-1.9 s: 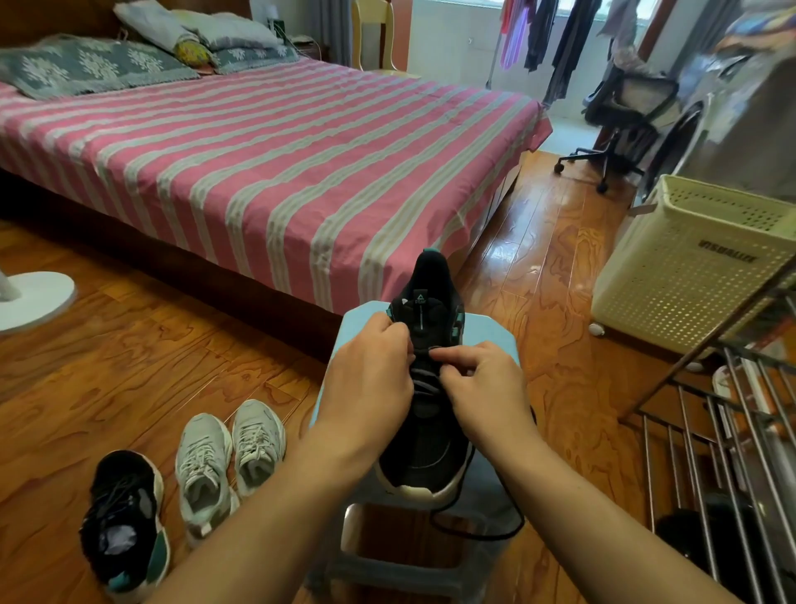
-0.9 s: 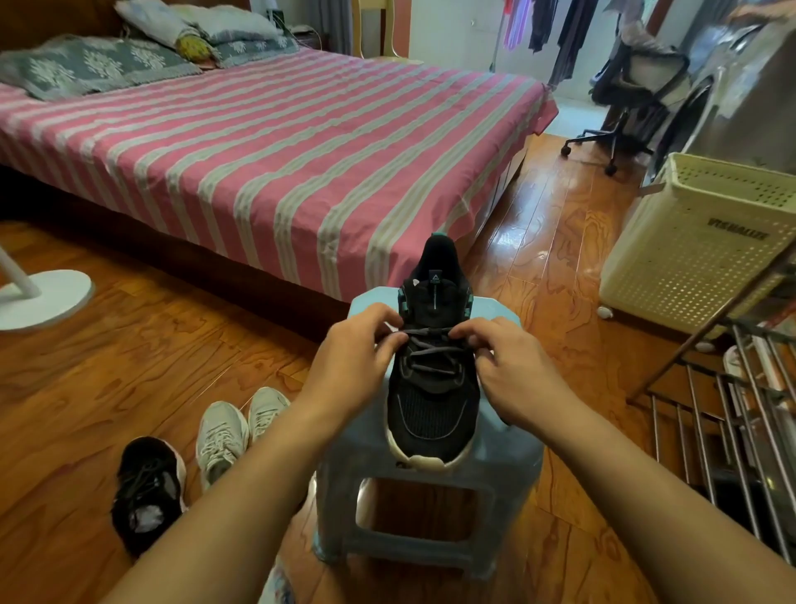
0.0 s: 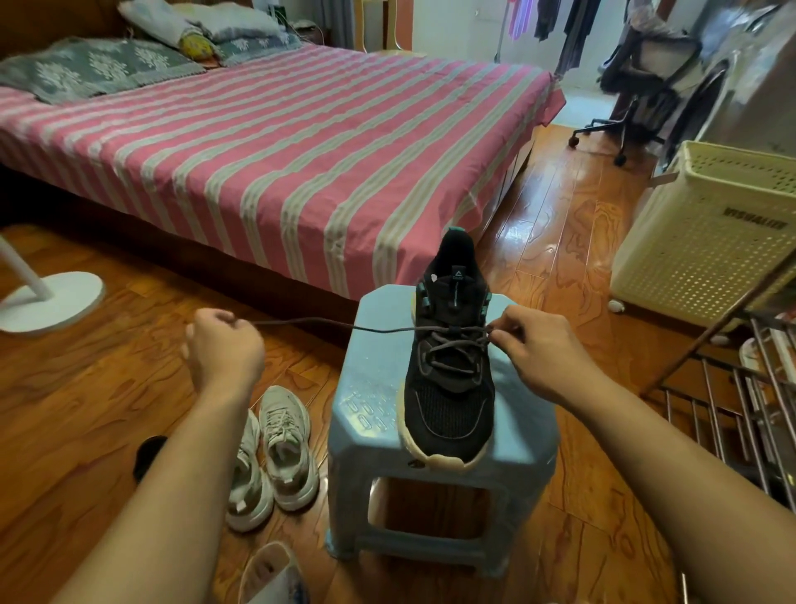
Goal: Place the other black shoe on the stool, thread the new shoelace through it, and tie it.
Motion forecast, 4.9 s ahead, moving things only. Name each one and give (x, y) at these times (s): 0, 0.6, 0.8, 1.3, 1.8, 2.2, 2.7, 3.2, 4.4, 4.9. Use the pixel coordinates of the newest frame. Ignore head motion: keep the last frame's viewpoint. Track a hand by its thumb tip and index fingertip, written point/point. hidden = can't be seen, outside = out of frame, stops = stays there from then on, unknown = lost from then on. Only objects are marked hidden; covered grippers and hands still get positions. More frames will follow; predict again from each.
black sneaker with white sole: (449, 357) (436, 357) (437, 356) (433, 347) (437, 350) (431, 319) (442, 336) (441, 357) stops
dark grey shoelace: (435, 334) (438, 338) (438, 337) (429, 325) (439, 333) (512, 341) (484, 421) (447, 358) (459, 353) (460, 348)
left hand: (236, 321)/(228, 314) (386, 313)/(390, 332) (365, 315)/(397, 330) (341, 269)/(339, 287) (435, 361)/(419, 308) (524, 355)/(519, 302) (471, 407)/(475, 422) (394, 336)/(400, 320) (457, 311)/(470, 309) (459, 316)/(468, 312)
right hand: (492, 331)/(492, 337) (486, 334)/(487, 346) (487, 333)/(489, 344) (497, 328)/(497, 341) (540, 334)/(535, 332) (554, 306)/(532, 282) (666, 322)/(647, 314) (506, 312)/(490, 328) (480, 323)/(472, 330) (475, 322)/(468, 328)

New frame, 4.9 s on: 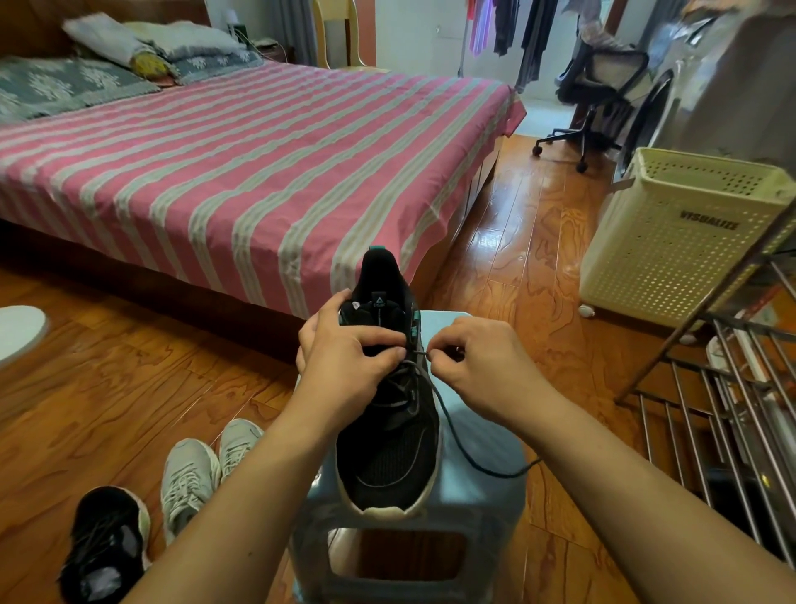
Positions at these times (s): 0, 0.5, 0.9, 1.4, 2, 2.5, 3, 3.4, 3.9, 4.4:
black sneaker with white sole: (388, 392) (388, 392) (389, 395) (391, 390) (384, 390) (379, 391) (412, 383) (438, 390) (445, 385) (445, 385)
dark grey shoelace: (420, 374) (420, 374) (413, 374) (389, 355) (387, 361) (378, 359) (385, 355) (410, 364) (429, 367) (437, 365)
left hand: (410, 344)/(415, 342) (409, 344)/(412, 339) (407, 343)/(410, 341) (241, 283)/(248, 285) (301, 325)/(302, 334) (316, 362)/(328, 412) (126, 407)/(123, 391) (123, 365)/(162, 372) (307, 352)/(326, 377) (365, 325)/(388, 344)
right hand: (428, 349)/(422, 356) (420, 346)/(420, 356) (410, 349)/(413, 358) (465, 340)/(416, 314) (458, 345)/(408, 314) (430, 348)/(400, 319) (455, 343)/(446, 339) (440, 341)/(438, 330) (450, 255)/(443, 272) (433, 200)/(431, 218)

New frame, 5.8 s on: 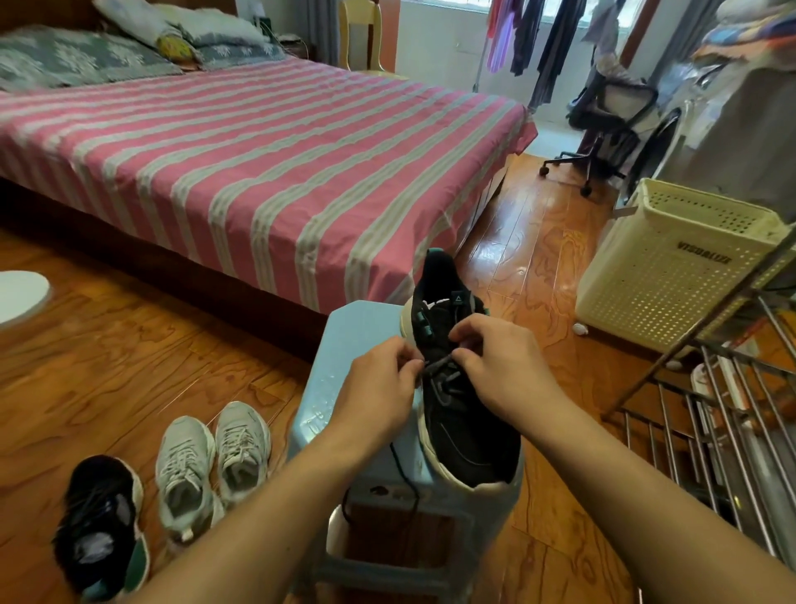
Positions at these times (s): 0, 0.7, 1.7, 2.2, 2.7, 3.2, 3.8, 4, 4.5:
left hand: (416, 356)/(421, 365) (412, 351)/(423, 345) (417, 357)/(423, 355) (409, 347)/(414, 348) (412, 346)/(418, 346) (410, 343)/(416, 345) (418, 346)/(425, 345) (418, 346)/(414, 343) (422, 348)/(412, 337)
right hand: (453, 346)/(447, 332) (426, 353)/(429, 337) (435, 365)/(428, 344) (434, 363)/(428, 340) (434, 362)/(430, 338) (434, 364)/(425, 333) (441, 354)/(425, 341) (449, 354)/(430, 341) (439, 348)/(418, 338)

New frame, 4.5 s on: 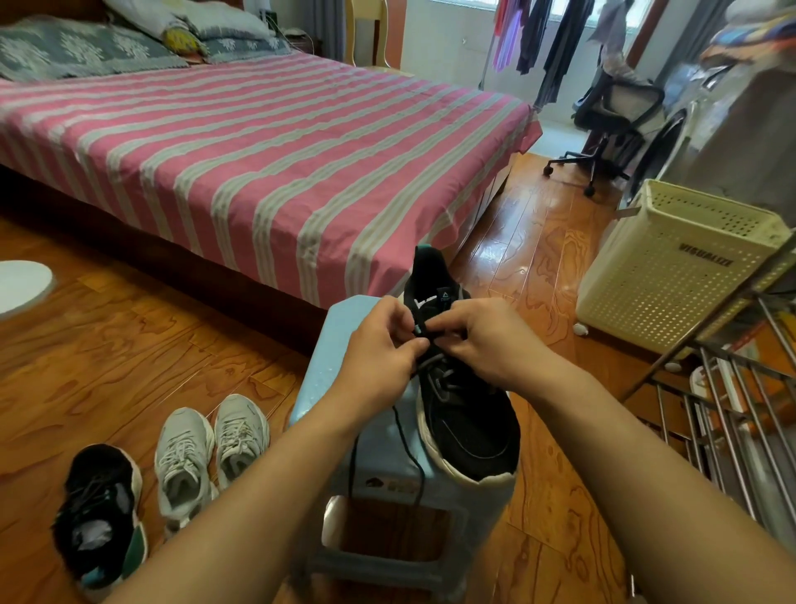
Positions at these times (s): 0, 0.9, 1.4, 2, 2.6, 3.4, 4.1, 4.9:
black sneaker with white sole: (455, 376) (442, 378) (392, 381) (394, 376) (394, 376) (397, 397) (400, 399) (392, 389)
dark grey shoelace: (433, 361) (428, 359) (414, 334) (394, 384) (523, 455) (419, 383) (425, 382) (393, 360)
left hand: (419, 343)/(410, 331) (393, 318)/(423, 331) (379, 298)/(370, 336) (453, 467)/(439, 487) (472, 405)/(478, 400) (418, 341)/(423, 334) (431, 311)/(428, 318) (359, 322)/(351, 306)
right hand: (437, 342)/(416, 332) (440, 355)/(444, 342) (603, 310)/(603, 302) (559, 351)/(555, 368) (560, 329)/(527, 293) (425, 353)/(425, 365) (424, 338)/(435, 341) (466, 344)/(418, 308)

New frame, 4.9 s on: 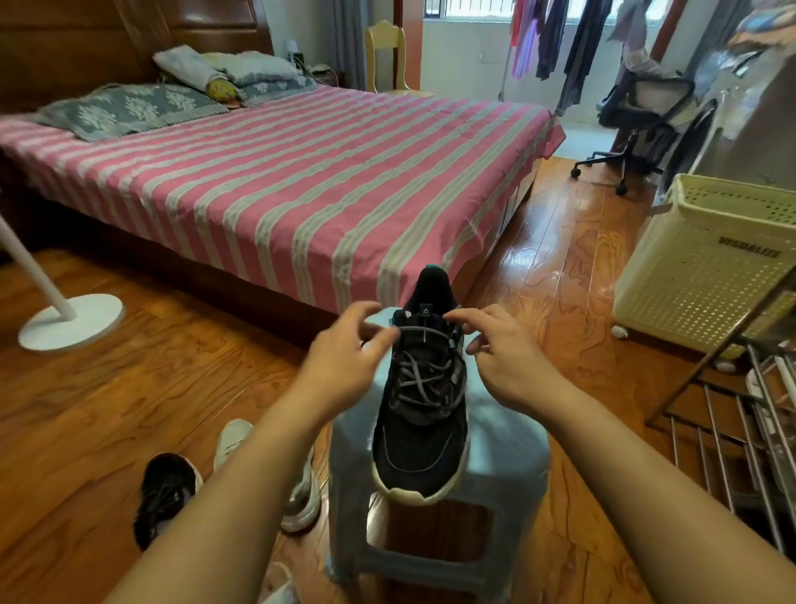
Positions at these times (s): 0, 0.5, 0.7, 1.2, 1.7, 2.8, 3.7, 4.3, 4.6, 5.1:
black sneaker with white sole: (423, 389) (393, 378) (392, 383) (423, 409) (427, 411) (424, 410) (424, 409) (415, 406) (406, 406) (403, 407)
dark grey shoelace: (423, 364) (400, 344) (397, 348) (412, 369) (414, 361) (421, 381) (423, 384) (424, 376) (417, 366) (412, 356)
left hand: (390, 330)/(383, 317) (276, 318)/(278, 325) (363, 352)/(373, 321) (365, 354)/(368, 357) (201, 377)/(193, 356) (388, 353)/(396, 379) (391, 352)/(386, 380) (389, 323)/(388, 349) (385, 325)/(384, 339) (403, 332)/(380, 342)
right hand: (490, 347)/(444, 316) (464, 342)/(441, 325) (480, 337)/(449, 306) (439, 339)/(427, 321) (450, 342)/(439, 328) (447, 339)/(435, 323) (446, 341)/(434, 324) (438, 341)/(425, 328) (385, 300)/(379, 305) (415, 258)/(418, 260)

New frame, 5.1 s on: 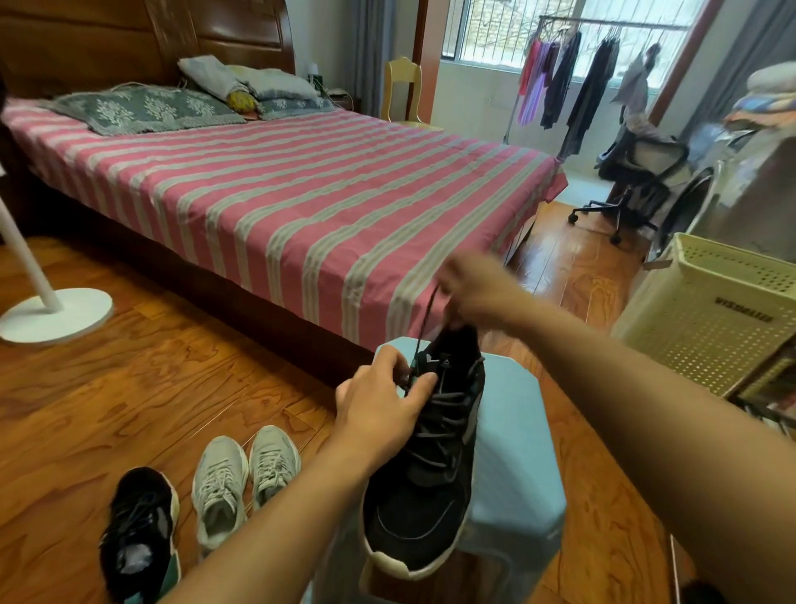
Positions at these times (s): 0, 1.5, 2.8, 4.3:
black sneaker with white sole: (429, 448) (447, 452) (447, 452) (437, 458)
dark grey shoelace: (433, 392) (445, 411) (482, 430) (424, 412)
left hand: (429, 367)/(404, 376) (436, 345)/(439, 361) (454, 465)/(465, 485) (421, 400)/(421, 389)
right hand: (446, 293)/(449, 296) (490, 336)/(480, 342) (665, 305)/(646, 301) (431, 393)/(425, 388)

